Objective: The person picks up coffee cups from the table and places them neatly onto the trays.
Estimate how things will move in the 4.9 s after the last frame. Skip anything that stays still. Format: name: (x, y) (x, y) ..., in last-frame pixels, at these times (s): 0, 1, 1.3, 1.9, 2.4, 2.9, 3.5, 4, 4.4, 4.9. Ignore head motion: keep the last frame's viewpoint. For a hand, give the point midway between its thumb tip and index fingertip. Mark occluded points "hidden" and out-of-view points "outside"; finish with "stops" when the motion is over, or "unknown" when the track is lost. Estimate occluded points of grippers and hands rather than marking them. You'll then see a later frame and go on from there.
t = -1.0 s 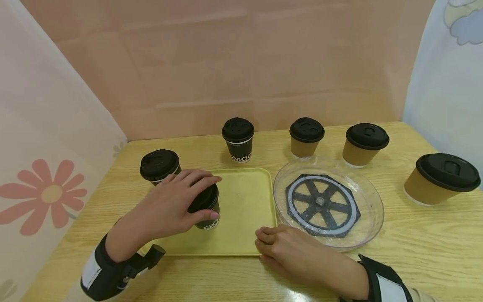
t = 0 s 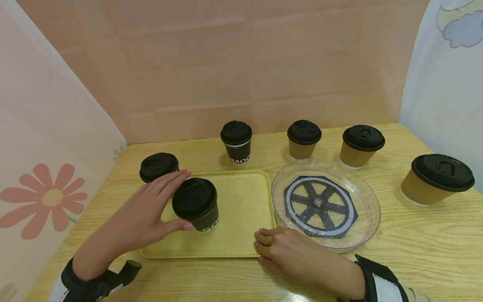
left hand: (193, 201) (177, 224) (179, 229) (180, 234) stops

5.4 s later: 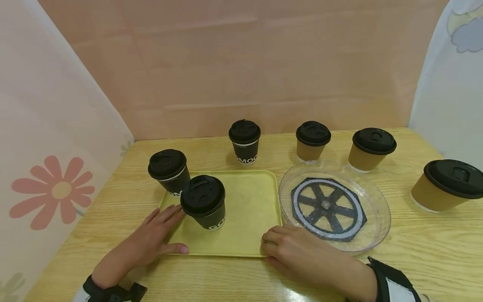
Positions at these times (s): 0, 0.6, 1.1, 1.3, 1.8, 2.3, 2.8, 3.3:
right hand: (268, 261) (268, 254) (258, 214) (258, 202) (250, 181) (248, 172) (243, 163) (236, 153)

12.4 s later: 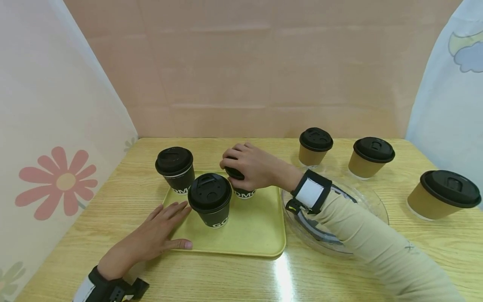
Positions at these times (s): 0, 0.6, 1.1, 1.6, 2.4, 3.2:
right hand: (228, 175) (226, 176) (225, 173) (224, 169) (237, 157) (263, 143)

